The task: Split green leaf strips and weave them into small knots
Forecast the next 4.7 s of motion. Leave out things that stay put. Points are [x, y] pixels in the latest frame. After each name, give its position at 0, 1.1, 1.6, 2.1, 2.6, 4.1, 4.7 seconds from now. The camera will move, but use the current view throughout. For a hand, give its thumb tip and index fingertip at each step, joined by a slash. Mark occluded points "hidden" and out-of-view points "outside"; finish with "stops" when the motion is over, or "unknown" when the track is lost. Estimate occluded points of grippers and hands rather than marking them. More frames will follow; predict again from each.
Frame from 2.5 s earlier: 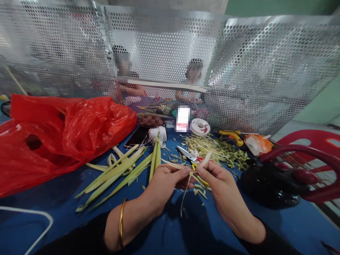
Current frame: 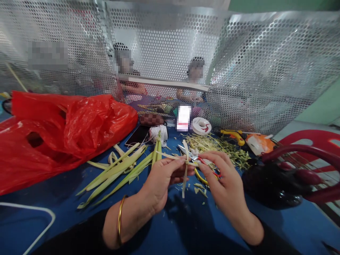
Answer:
pale green woven leaf strips: [187, 163] [189, 166] [190, 165] [185, 164] [188, 170] stops
left hand: [188, 158]/[191, 160] [186, 155]/[192, 166] [187, 160]/[186, 164] [190, 162]/[192, 161] [192, 167]/[188, 168] [194, 167]/[191, 169] [191, 167]/[191, 168]
right hand: [203, 165]/[199, 161] [195, 167]/[193, 171] [198, 166]/[196, 169] [214, 158]/[203, 157] [191, 171]/[190, 178] [197, 167]/[189, 166] [193, 173]/[194, 180]

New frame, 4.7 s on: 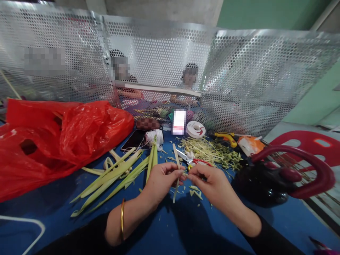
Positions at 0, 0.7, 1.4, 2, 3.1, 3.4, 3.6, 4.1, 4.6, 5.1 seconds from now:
pale green woven leaf strips: [182, 174] [190, 189] [177, 173] [178, 172] [182, 173] [183, 173] [185, 173] [185, 169] [180, 168] [185, 172]
left hand: [186, 170]/[186, 171] [196, 192]/[193, 197] [183, 166]/[182, 171] [187, 168]/[186, 170] [190, 171]/[188, 174] [187, 171]/[188, 172] [190, 175]/[189, 173] [185, 167]/[183, 166] [183, 166]/[180, 167] [189, 175]/[189, 175]
right hand: [187, 175]/[189, 183] [188, 171]/[190, 179] [182, 192]/[174, 188] [178, 192]/[170, 187] [187, 184]/[182, 185] [190, 175]/[187, 178] [192, 174]/[189, 176] [193, 172]/[191, 173] [184, 186]/[177, 184] [192, 172]/[190, 178]

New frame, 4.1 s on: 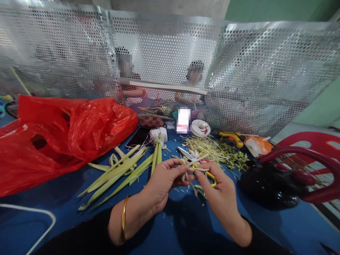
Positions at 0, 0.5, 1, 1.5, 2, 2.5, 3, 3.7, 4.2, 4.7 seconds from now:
pale green woven leaf strips: [190, 168] [185, 167] [191, 170] [192, 171] [189, 170] [191, 170] [192, 171] [192, 177] [193, 182] [198, 194]
left hand: [191, 166]/[188, 164] [188, 164]/[185, 166] [195, 174]/[194, 174] [197, 179]/[200, 175] [191, 169]/[193, 167] [193, 174]/[190, 169] [193, 171]/[187, 168] [193, 177]/[194, 175] [190, 183]/[195, 186] [202, 199]/[198, 198]
right hand: [198, 171]/[197, 172] [189, 185]/[182, 182] [198, 171]/[196, 177] [195, 170]/[197, 179] [199, 171]/[195, 173] [199, 170]/[196, 171] [200, 168]/[196, 170] [197, 172]/[193, 163] [196, 172]/[196, 177] [195, 170]/[196, 176]

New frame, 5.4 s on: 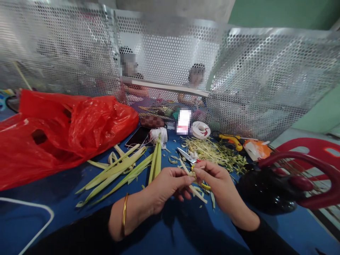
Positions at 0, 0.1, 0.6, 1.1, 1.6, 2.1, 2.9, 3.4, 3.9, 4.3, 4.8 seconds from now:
pale green woven leaf strips: [192, 178] [192, 180] [186, 165] [187, 170] [185, 167] [184, 166] [191, 170] [191, 169] [191, 171] [192, 178] [194, 193]
left hand: [199, 178]/[194, 184] [199, 178]/[194, 184] [187, 160]/[184, 164] [196, 172]/[189, 173] [195, 170]/[190, 172] [192, 166]/[189, 164] [196, 174]/[192, 168] [192, 166]/[188, 166] [194, 167]/[192, 177] [198, 182]/[195, 186] [203, 194]/[197, 203]
right hand: [194, 168]/[195, 171] [194, 169]/[196, 173] [190, 172]/[191, 180] [182, 181]/[184, 192] [182, 183]/[184, 196] [180, 189]/[182, 204] [194, 170]/[195, 173] [198, 171]/[199, 179] [196, 167]/[195, 174] [196, 168]/[197, 170] [191, 177]/[193, 183]

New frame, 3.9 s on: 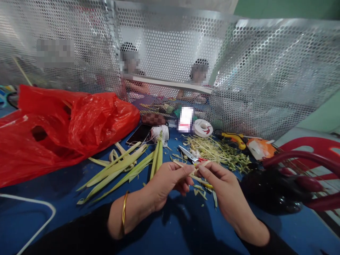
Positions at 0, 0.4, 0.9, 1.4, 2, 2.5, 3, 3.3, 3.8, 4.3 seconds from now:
pale green woven leaf strips: [193, 170] [194, 177] [196, 192] [200, 192] [188, 207] [185, 224] [196, 236] [199, 242] [183, 210] [190, 228]
left hand: [196, 166]/[195, 176] [200, 182]/[198, 185] [206, 193]/[199, 202] [207, 188]/[202, 197] [192, 209]/[189, 204] [186, 219]/[188, 223] [206, 247]/[201, 240] [206, 249]/[205, 251] [183, 203]/[187, 206] [197, 233]/[195, 228]
right hand: [198, 166]/[197, 173] [199, 167]/[200, 169] [193, 176]/[195, 182] [201, 169]/[197, 171] [192, 218]/[188, 224] [195, 220]/[189, 222] [196, 221]/[200, 236] [197, 218]/[200, 234] [200, 211]/[198, 218] [203, 212]/[198, 202]

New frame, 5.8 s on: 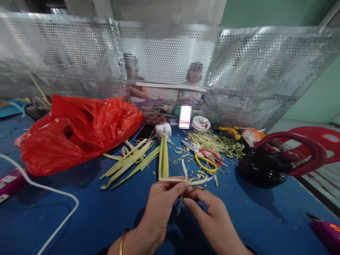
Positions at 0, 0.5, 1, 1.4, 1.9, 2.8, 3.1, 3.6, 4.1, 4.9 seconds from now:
pale green woven leaf strips: [188, 183] [190, 187] [190, 189] [188, 188] [184, 183] [188, 191] [187, 186] [188, 187] [192, 194] [192, 190]
left hand: [190, 181]/[187, 179] [196, 191]/[191, 185] [195, 189]/[190, 185] [193, 188]/[188, 189] [188, 181]/[186, 179] [193, 186]/[191, 190] [189, 180]/[192, 185] [190, 182]/[189, 183] [200, 193]/[200, 193] [193, 187]/[193, 186]
right hand: [185, 197]/[183, 204] [183, 199]/[179, 204] [183, 203]/[183, 218] [182, 208]/[183, 221] [191, 190]/[192, 192] [198, 187]/[198, 198] [201, 183]/[200, 192] [198, 184]/[198, 194] [194, 186]/[195, 194] [195, 187]/[195, 200]

